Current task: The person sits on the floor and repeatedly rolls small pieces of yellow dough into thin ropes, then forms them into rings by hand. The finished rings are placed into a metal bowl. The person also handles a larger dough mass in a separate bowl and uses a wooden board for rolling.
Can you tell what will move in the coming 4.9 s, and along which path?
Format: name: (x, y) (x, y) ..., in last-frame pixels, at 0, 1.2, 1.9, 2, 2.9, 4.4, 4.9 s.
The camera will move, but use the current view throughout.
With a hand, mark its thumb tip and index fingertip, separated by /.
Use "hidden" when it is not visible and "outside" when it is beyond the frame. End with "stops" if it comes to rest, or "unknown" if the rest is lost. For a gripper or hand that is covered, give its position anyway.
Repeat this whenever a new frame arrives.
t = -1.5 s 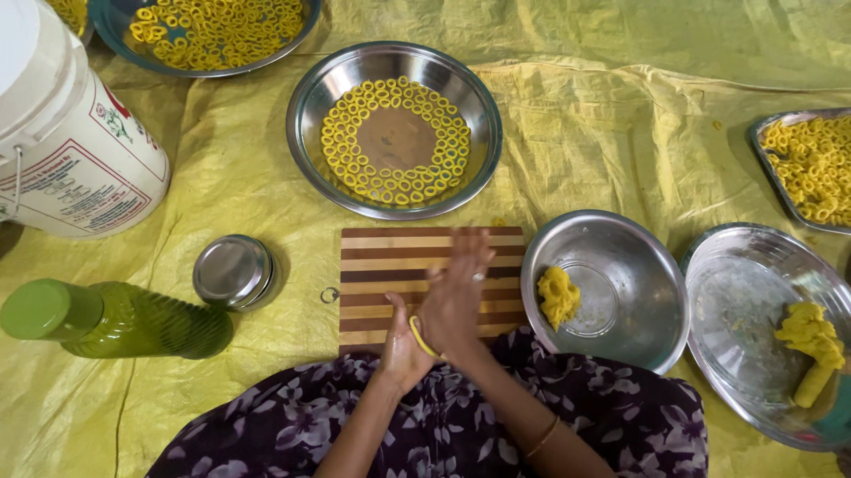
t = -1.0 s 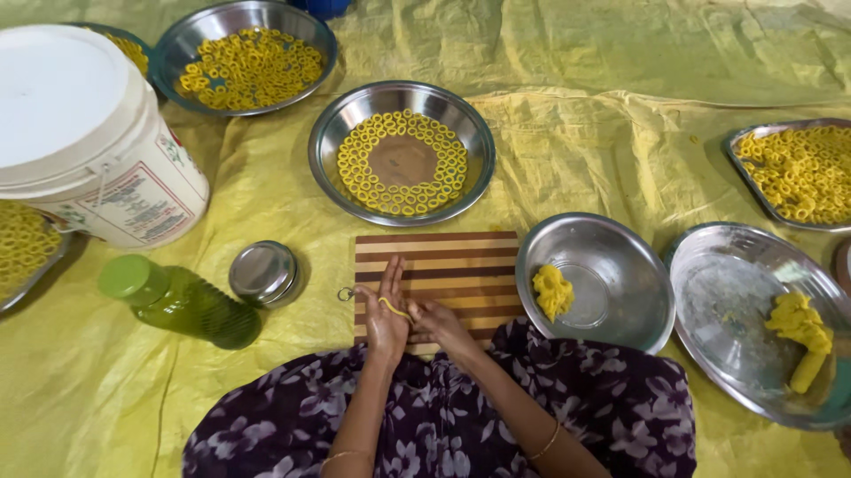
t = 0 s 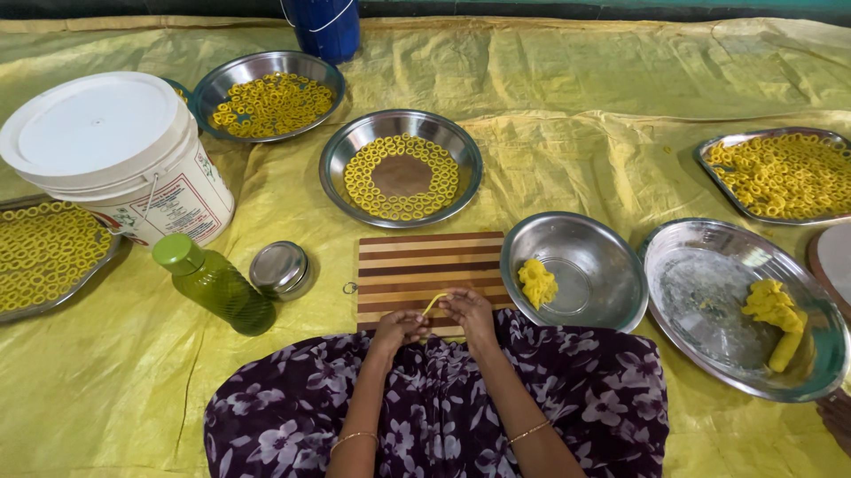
small yellow dough piece: (433, 301) (427, 309) (418, 300) (414, 300) (410, 297) (408, 296) (438, 308)
left hand: (419, 318)/(424, 316) (424, 315)/(423, 306) (413, 299)/(417, 301) (415, 300)/(417, 300) (398, 289)/(413, 292) (403, 291)/(413, 289) (437, 315)/(435, 311)
right hand: (452, 297)/(448, 292) (439, 308)/(433, 309) (450, 299)/(445, 299) (449, 299)/(445, 299) (448, 299)/(443, 300) (552, 267)/(555, 256) (448, 291)/(433, 304)

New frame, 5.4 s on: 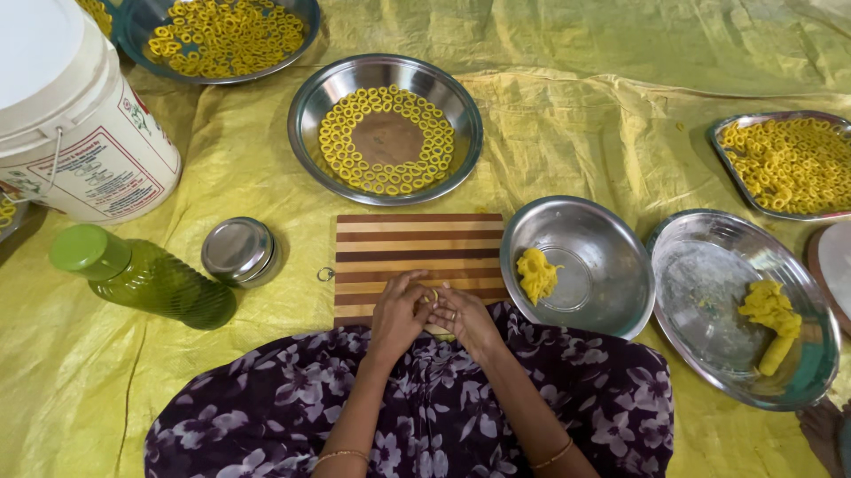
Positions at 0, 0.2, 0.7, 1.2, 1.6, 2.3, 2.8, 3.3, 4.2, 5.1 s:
small yellow dough piece: (431, 296) (432, 294) (430, 293) (425, 294) (415, 253) (366, 158) (359, 155) hidden hidden hidden
left hand: (430, 303)/(428, 299) (431, 302)/(428, 299) (425, 297)/(423, 291) (373, 277)/(374, 272) (376, 269)/(376, 266) (380, 252)/(385, 251) (375, 255)/(382, 252) (379, 266)/(387, 267) (419, 311)/(430, 301) (455, 240)/(467, 247)
right hand: (445, 282)/(429, 294) (444, 283)/(430, 296) (444, 283)/(431, 295) (436, 292)/(425, 292) (429, 260)/(421, 257) (378, 159)/(369, 152) (379, 181)/(369, 171) (590, 340)/(580, 323) (756, 474)/(714, 427) (706, 436)/(700, 415)

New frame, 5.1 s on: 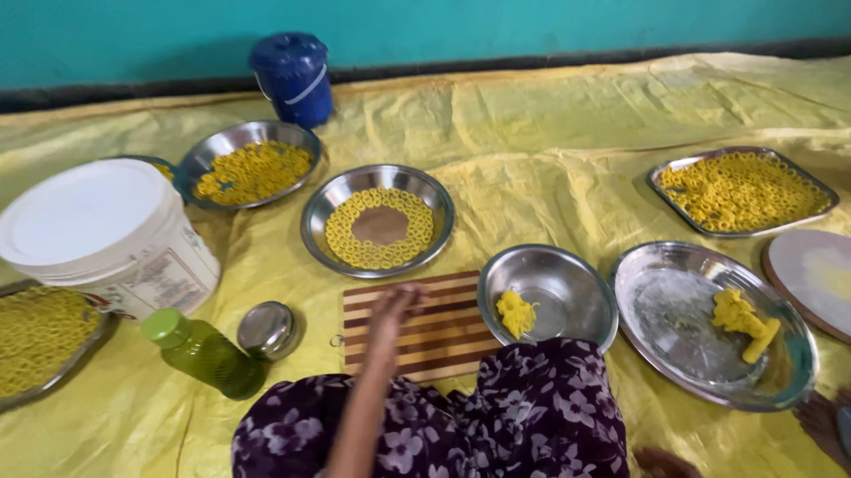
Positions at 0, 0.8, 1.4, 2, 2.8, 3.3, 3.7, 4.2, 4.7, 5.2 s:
left hand: (407, 287)/(419, 292) (348, 308)/(360, 310) (348, 309)/(359, 310) (347, 312)/(356, 312) (358, 305)/(383, 303) (373, 309)/(383, 296) (370, 319)/(396, 302) (362, 327)/(407, 310) (369, 330)/(400, 319) (374, 324)/(412, 315)
right hand: (652, 427)/(648, 411) (525, 317)/(524, 314) (517, 317)/(524, 316) (507, 321)/(509, 315) (410, 320)/(404, 331) (398, 322)/(388, 317) (366, 324)/(381, 294) (396, 303)/(416, 279) (404, 299)/(417, 274) (395, 303)/(412, 276)

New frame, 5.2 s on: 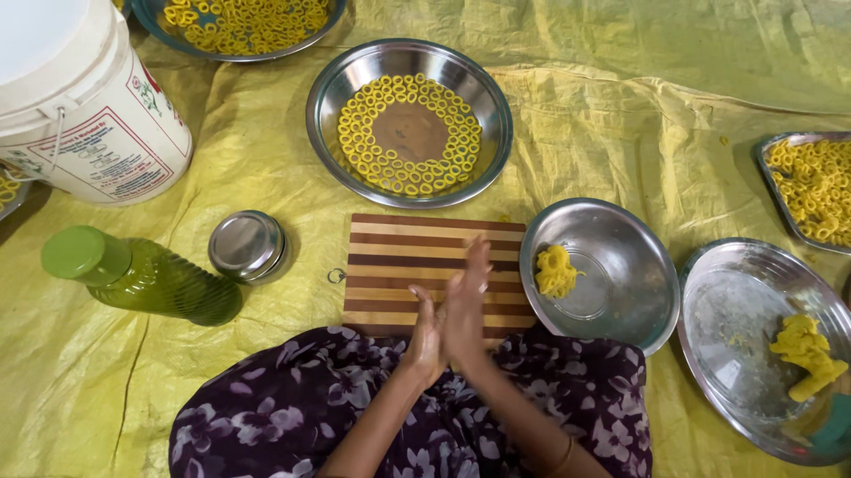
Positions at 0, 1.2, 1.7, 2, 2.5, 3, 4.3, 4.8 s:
left hand: (412, 290)/(455, 279) (364, 262)/(433, 236) (362, 265)/(432, 236) (357, 263)/(426, 233) (391, 257)/(421, 234) (425, 291)/(467, 274) (405, 291)/(450, 281) (414, 285)/(454, 272)
right hand: (453, 279)/(475, 238) (467, 280)/(473, 281) (468, 275)/(465, 279) (451, 306)/(427, 290) (413, 326)/(412, 310) (441, 280)/(468, 234) (432, 290)/(445, 243) (441, 266)/(455, 232)

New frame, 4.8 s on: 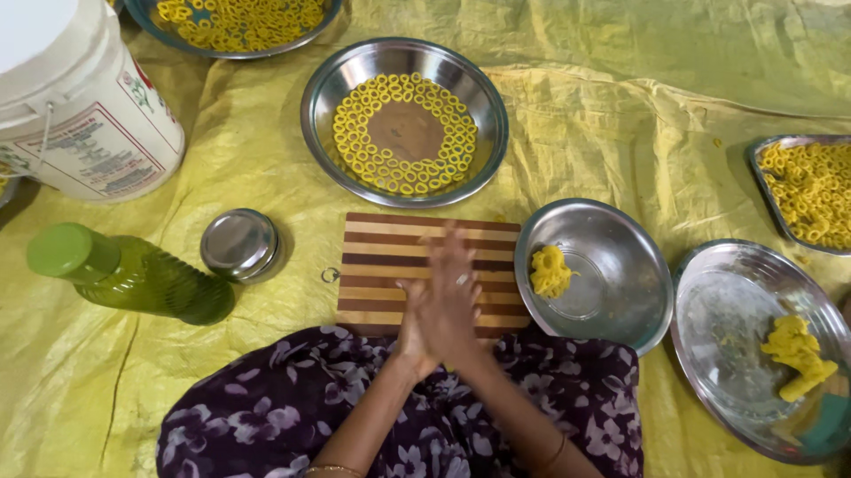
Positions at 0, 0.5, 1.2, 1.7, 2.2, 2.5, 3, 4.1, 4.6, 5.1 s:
small yellow dough piece: hidden (437, 329) (436, 334) (435, 338) (404, 350) (442, 333) hidden (420, 293) (453, 275) (445, 281)
left hand: (408, 284)/(448, 270) (388, 283)/(457, 269) (382, 281)/(442, 253) (396, 284)/(464, 270) (413, 284)/(460, 268) (413, 286)/(480, 292) (430, 296)/(460, 271) (399, 254)/(415, 237) (439, 293)/(445, 290) (441, 286)/(440, 278)
right hand: (435, 264)/(449, 230) (450, 261)/(475, 227) (418, 309)/(439, 269) (479, 249)/(513, 215) (417, 291)/(444, 256) (458, 258)/(491, 220) (400, 291)/(439, 262) (438, 289)/(435, 284) (469, 273)/(469, 263) (455, 290)/(458, 273)

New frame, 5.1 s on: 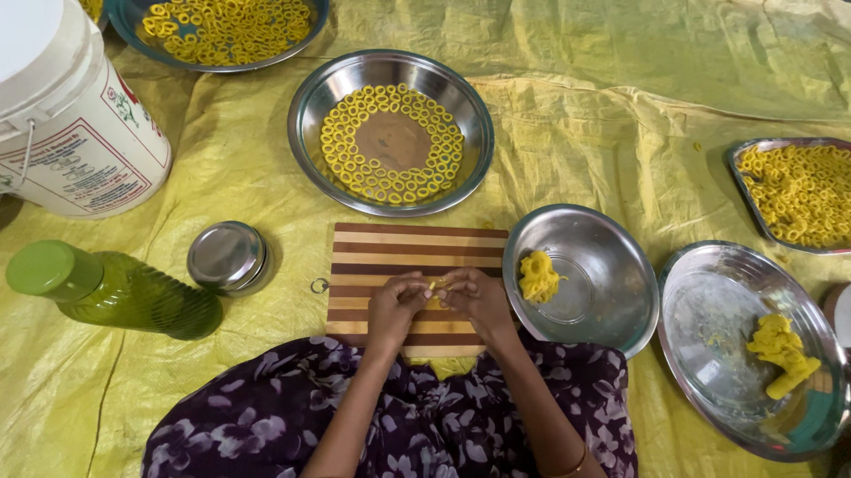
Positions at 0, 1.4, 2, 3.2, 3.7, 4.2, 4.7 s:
small yellow dough piece: (433, 287) (425, 279) (430, 278) (403, 274) (410, 268) stops
left hand: (429, 292)/(429, 285) (419, 279)/(427, 274) (423, 282)/(429, 274) (408, 280)/(406, 271) (414, 282)/(412, 264) (412, 278)/(414, 275) (406, 270)/(412, 273)
right hand: (444, 296)/(447, 279) (454, 284)/(447, 283) (432, 290)/(424, 288) (515, 279)/(523, 270) (512, 279)/(519, 272) stops

